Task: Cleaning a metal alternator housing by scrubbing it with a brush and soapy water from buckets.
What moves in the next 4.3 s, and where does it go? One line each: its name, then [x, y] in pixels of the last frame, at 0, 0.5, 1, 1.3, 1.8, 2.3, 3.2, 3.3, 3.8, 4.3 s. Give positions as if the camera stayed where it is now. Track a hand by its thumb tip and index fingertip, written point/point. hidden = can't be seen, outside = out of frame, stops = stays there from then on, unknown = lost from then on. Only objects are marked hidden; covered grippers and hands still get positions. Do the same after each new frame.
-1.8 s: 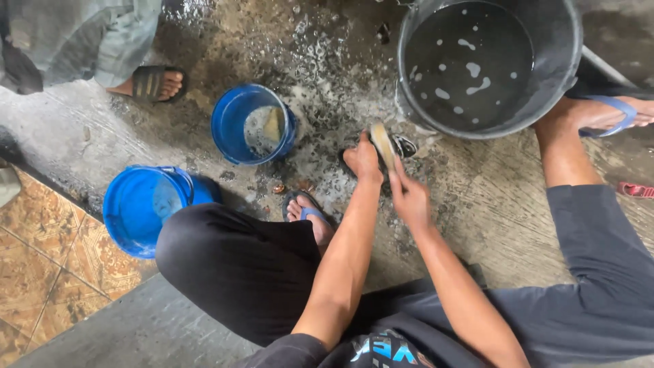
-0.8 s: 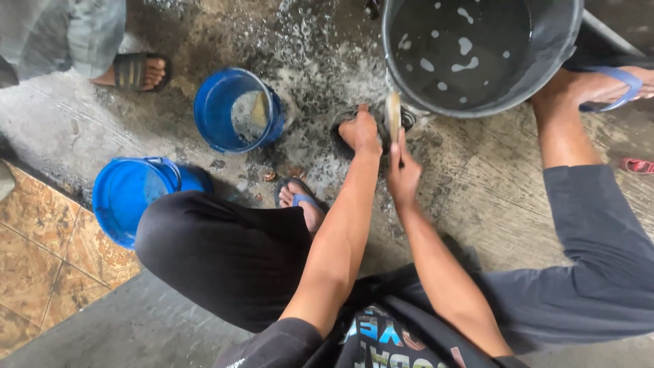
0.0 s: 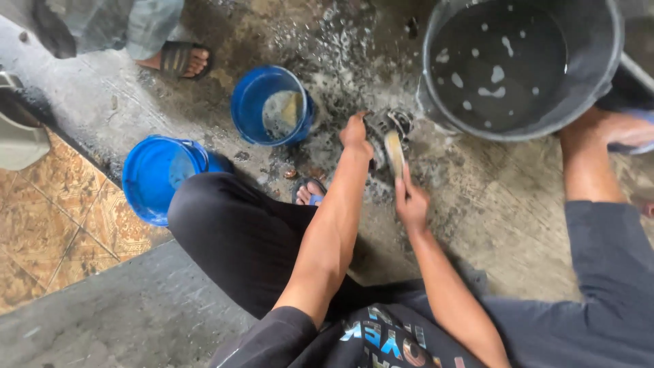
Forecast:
wooden scrub brush: [395, 158] [399, 155] [376, 119] [392, 140] [424, 158] [427, 136] [307, 98] [316, 103] [330, 101] [333, 103]
metal alternator housing: [380, 137] [372, 142] [366, 138] [365, 142] [362, 142] [369, 143] [352, 144] stops
small blue bucket with sponge: [271, 106] [271, 106] [271, 106] [271, 106] [271, 106] [271, 106] [283, 94] [291, 90] [291, 84] [297, 84]
left hand: [361, 106]/[354, 122] [358, 107]/[350, 123] [349, 108]/[346, 124] [347, 110]/[344, 127] [347, 112]/[341, 128] [342, 124]/[357, 139] [303, 127]/[282, 131] [312, 126]/[291, 126] [320, 125]/[296, 118] [329, 126]/[306, 115]
right hand: [398, 180]/[403, 165] [407, 175]/[409, 159] [382, 143]/[387, 123] [396, 162]/[400, 146] [427, 176]/[434, 160] [427, 163]/[435, 141] [325, 118]/[320, 97] [332, 119]/[328, 104] [338, 114]/[343, 109] [338, 113]/[342, 112]

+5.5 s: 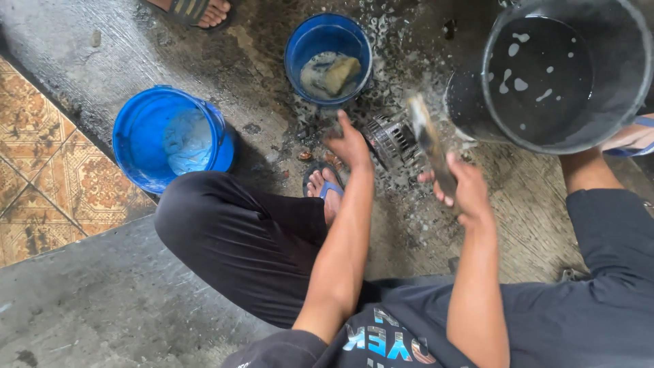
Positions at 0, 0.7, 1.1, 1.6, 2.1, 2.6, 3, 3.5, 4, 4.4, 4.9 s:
wooden scrub brush: [431, 146] [426, 113] [427, 120] [424, 156] [434, 159] [429, 120] [419, 143] [422, 155] [415, 141] [422, 126] [419, 111]
metal alternator housing: [388, 141] [402, 134] [401, 136] [402, 138] [409, 138] [400, 137] [398, 120] [402, 126] [394, 130] [401, 124] [401, 122]
left hand: [339, 110]/[332, 128] [412, 119]/[397, 135] [405, 112]/[398, 140] [402, 114]/[396, 138] [419, 115]/[407, 134] [413, 118]/[400, 131] [384, 98]/[380, 127] [394, 101]/[388, 128] [392, 104]/[388, 132] [395, 96]/[389, 124] [393, 102]/[392, 129]
right hand: [452, 145]/[425, 169] [421, 146]/[428, 131] [424, 147]/[426, 137] [416, 182]/[424, 170] [424, 185]/[432, 173] [423, 146]/[430, 134] [418, 171]/[426, 155] [421, 181]/[426, 167] [415, 171]/[421, 156] [417, 154]/[422, 142] [412, 142]/[420, 126]

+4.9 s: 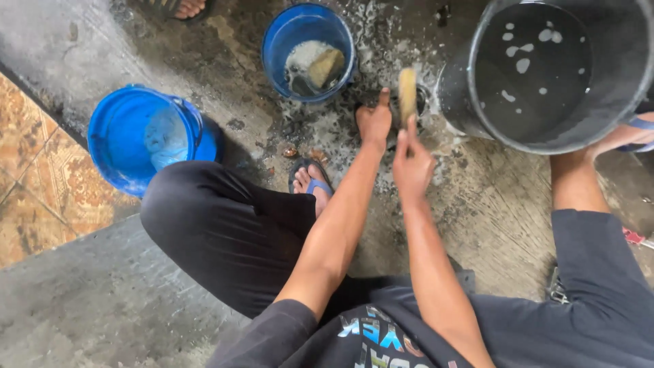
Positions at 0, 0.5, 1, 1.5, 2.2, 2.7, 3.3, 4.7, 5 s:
wooden scrub brush: [408, 100] [404, 142] [397, 102] [398, 98] [429, 139] [435, 136] [410, 137] [442, 117] [437, 118]
metal alternator housing: [390, 112] [389, 107] [384, 122] [383, 113] [391, 129] [389, 137] [388, 138] [405, 111] [395, 106]
left hand: [382, 92]/[382, 120] [376, 79]/[374, 110] [376, 91]/[359, 105] [375, 85]/[353, 101] [380, 97]/[366, 112] [378, 110]/[356, 123] [376, 118]/[351, 132] [389, 104]/[387, 110] [318, 85]/[309, 108]
right hand: [401, 132]/[410, 116] [403, 165]/[408, 149] [397, 130]/[403, 113] [397, 129]/[402, 112] [425, 167]/[432, 151] [431, 161]/[436, 143] [412, 162]/[412, 148] [435, 140]/[443, 126] [430, 139]/[443, 120]

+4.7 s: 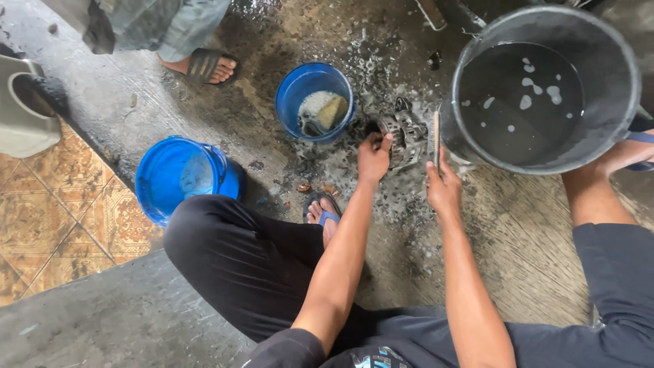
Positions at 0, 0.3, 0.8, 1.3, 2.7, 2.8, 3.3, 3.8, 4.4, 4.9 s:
wooden scrub brush: [436, 143] [428, 144] [359, 124] [348, 130] [351, 123] [352, 124] [344, 134] [349, 109] [345, 131] [427, 169]
small blue bucket with sponge: [315, 102] [315, 102] [337, 113] [336, 116] [335, 107] [334, 108] [330, 106] [332, 98] [326, 114] [292, 116]
left hand: [388, 136]/[387, 142] [319, 124]/[317, 145] [350, 142]/[321, 148] [349, 145]/[322, 153] [347, 141]/[327, 129] [346, 141]/[322, 129] [346, 142]/[306, 128] [349, 141]/[307, 122] [338, 144]/[308, 141] [309, 130]/[315, 142]
right hand: [432, 164]/[439, 151] [424, 163]/[435, 145] [365, 154]/[373, 131] [356, 145]/[368, 136] [357, 136]/[363, 134] [361, 137]/[368, 132] [344, 143]/[348, 142] [356, 130]/[366, 129] [356, 136]/[354, 131] [440, 184]/[435, 173]

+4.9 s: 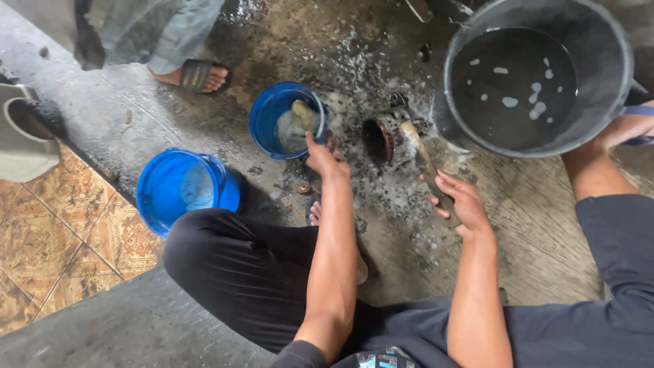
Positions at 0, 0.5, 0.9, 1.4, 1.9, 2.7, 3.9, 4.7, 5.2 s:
wooden scrub brush: [425, 164] [432, 175] [445, 167] [427, 155] [422, 155] [411, 135] [419, 126] [424, 138] [418, 136]
metal alternator housing: [390, 138] [390, 134] [398, 165] [401, 162] [402, 165] [394, 162] [399, 165] [390, 163] [388, 168]
left hand: [305, 133]/[313, 144] [391, 109]/[366, 124] [396, 153]/[365, 156] [402, 149]/[371, 152] [400, 145]/[392, 158] [398, 154]/[392, 164] [400, 155]/[396, 166] [401, 151]/[393, 157] [399, 160]/[397, 166]
right hand: [438, 177]/[434, 166] [445, 188]/[441, 178] [453, 177]/[447, 171] [430, 175]/[435, 168] [420, 178]/[433, 163] [407, 161]/[422, 149] [417, 151]/[429, 138] [419, 161]/[432, 150] [415, 163]/[430, 147]

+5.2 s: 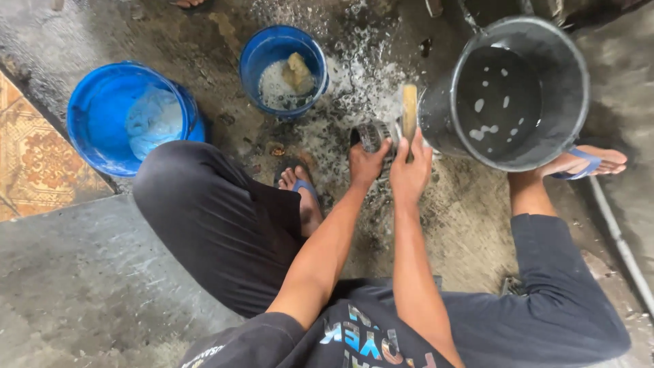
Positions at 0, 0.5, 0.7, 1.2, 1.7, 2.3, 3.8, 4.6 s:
wooden scrub brush: [410, 117] [421, 147] [410, 137] [430, 134] [437, 147] [429, 157] [422, 136] [444, 156]
metal alternator housing: [376, 140] [378, 139] [384, 142] [388, 139] [392, 147] [387, 139] [382, 135] [360, 127]
left hand: [386, 135]/[379, 141] [389, 144]/[379, 141] [393, 148]/[388, 147] [394, 155]/[383, 157] [403, 159]/[394, 163] [393, 144]/[385, 152] [392, 144]/[381, 152] [377, 130]/[364, 140]
right hand: [401, 142]/[417, 130] [428, 168]/[428, 173] [418, 157]/[419, 155] [443, 153]/[440, 153] [438, 170]/[444, 164] [424, 182]/[437, 172] [421, 161]/[433, 148] [442, 179]/[449, 169]

